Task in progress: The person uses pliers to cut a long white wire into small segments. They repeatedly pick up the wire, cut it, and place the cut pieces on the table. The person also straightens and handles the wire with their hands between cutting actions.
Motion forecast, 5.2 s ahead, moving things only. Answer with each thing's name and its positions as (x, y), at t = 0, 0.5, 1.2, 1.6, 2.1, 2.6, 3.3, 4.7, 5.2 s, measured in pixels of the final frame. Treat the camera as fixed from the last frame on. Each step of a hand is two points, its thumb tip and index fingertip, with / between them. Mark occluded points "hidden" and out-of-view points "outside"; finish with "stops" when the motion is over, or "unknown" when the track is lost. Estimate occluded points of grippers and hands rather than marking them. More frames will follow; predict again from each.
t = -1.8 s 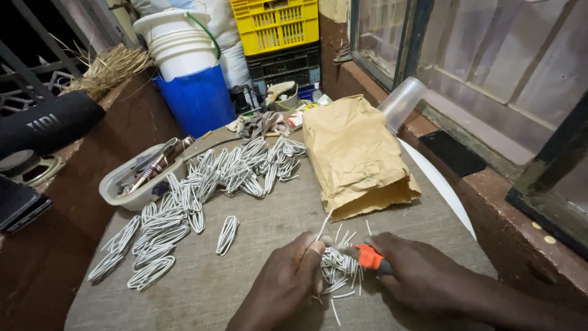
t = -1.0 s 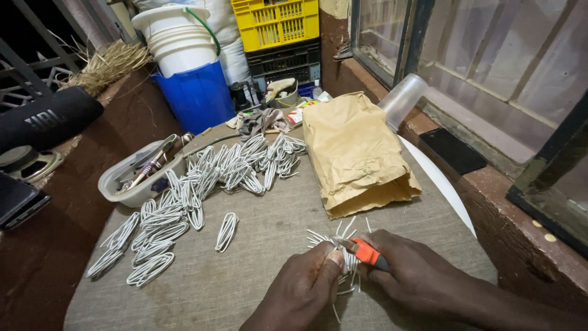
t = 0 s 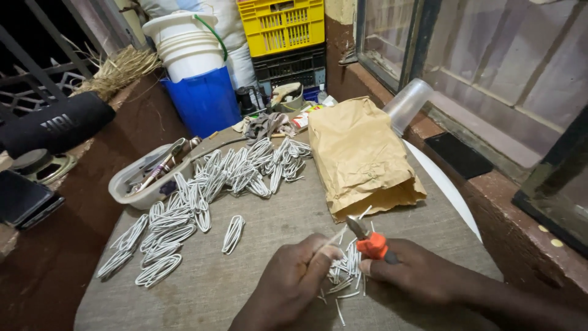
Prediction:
orange-handled cutting pliers: (372, 246) (375, 258) (373, 253) (373, 257) (370, 272) (371, 279) (352, 327) (361, 327) (361, 327)
long coiled white wire: (333, 241) (330, 256) (334, 250) (336, 250) (315, 246) (314, 244) (306, 249) (344, 256) (344, 259)
left hand: (335, 251)/(338, 267) (325, 249)/(331, 257) (339, 251)/(340, 260) (344, 249)/(344, 268) (314, 242)/(318, 254) (317, 246)/(322, 248) (324, 242)/(326, 249) (348, 270)/(338, 237) (347, 272)/(338, 243)
right hand: (361, 262)/(369, 273) (381, 281)/(375, 260) (374, 271)/(377, 260) (362, 271)/(376, 262) (364, 292)/(370, 292) (370, 300)/(390, 297) (346, 313)/(357, 309) (356, 271)/(377, 287) (358, 276)/(374, 285)

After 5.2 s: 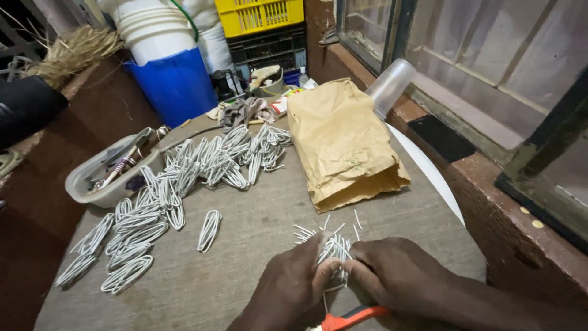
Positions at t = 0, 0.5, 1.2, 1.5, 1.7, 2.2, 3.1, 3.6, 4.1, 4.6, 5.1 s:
long coiled white wire: (330, 251) (313, 249) (318, 265) (329, 263) (320, 250) (298, 256) (355, 285) (322, 240) (334, 257) (305, 255) (287, 258)
left hand: (333, 265)/(322, 235) (324, 260)/(322, 226) (331, 272)/(348, 260) (339, 273)/(325, 267) (325, 251)/(314, 265) (281, 220)/(291, 211) (356, 303)/(335, 288) (327, 250)/(299, 253) (343, 271)/(309, 282) (277, 216)/(283, 247) (270, 225)/(273, 241)
right hand: (344, 268)/(361, 276) (347, 245)/(337, 240) (362, 245)/(349, 245) (352, 247)/(373, 248) (350, 251)/(367, 248) (352, 242)/(385, 250) (371, 198)/(371, 229) (384, 173)/(372, 201) (387, 177)/(380, 205) (377, 188)/(384, 222) (380, 182)/(395, 207)

